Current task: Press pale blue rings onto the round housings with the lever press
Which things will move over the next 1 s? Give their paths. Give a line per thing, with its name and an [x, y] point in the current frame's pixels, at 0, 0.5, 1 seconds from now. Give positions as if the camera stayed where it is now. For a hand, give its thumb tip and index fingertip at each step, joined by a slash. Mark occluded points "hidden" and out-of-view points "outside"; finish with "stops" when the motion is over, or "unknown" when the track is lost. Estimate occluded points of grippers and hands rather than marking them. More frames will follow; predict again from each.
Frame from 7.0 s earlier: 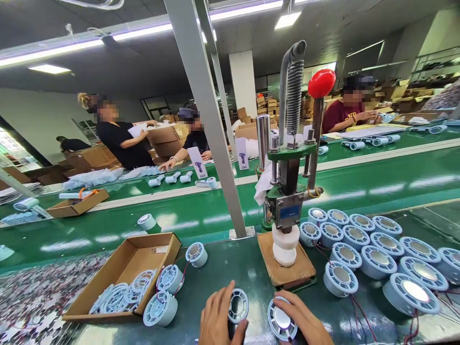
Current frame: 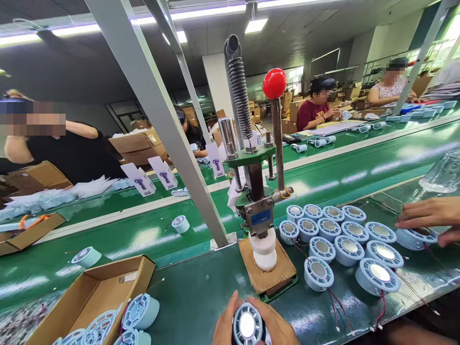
round pale blue housing: hidden [250, 326] [241, 299]
pale blue ring: hidden [249, 322] [240, 295]

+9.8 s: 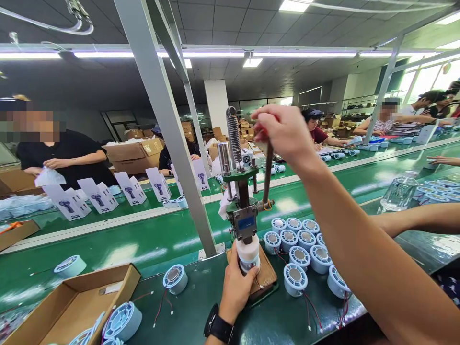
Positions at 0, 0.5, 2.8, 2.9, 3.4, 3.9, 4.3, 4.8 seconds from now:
round pale blue housing: [249, 264] [250, 267] [363, 253] stops
pale blue ring: [249, 259] [250, 262] [364, 248] stops
round pale blue housing: [175, 279] [175, 279] [223, 341] outside [225, 344] [224, 342] [221, 340] [222, 312]
pale blue ring: hidden hidden hidden [193, 333] [200, 324] [222, 333] [219, 331] [220, 307]

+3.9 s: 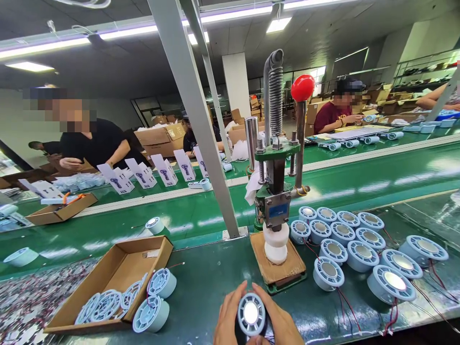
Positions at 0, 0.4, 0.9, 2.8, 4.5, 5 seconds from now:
press lever with red knob: [300, 123] [300, 123] [300, 123] [327, 159] [298, 127] [298, 127]
round pale blue housing: [251, 317] [249, 316] [249, 292] [269, 277] hidden hidden
pale blue ring: [251, 312] [248, 311] [249, 290] [270, 271] hidden hidden
round pale blue housing: [155, 225] [155, 225] [155, 225] [169, 228] [230, 280] [230, 280]
left hand: [254, 333]/[243, 284] [256, 335]/[242, 284] [253, 290]/[246, 263] [183, 223]/[180, 218] [146, 270]/[146, 278] [172, 297]/[177, 287]
right hand: [254, 336]/[250, 288] [254, 332]/[252, 290] [300, 187]/[285, 149] [336, 85]/[319, 95] unknown

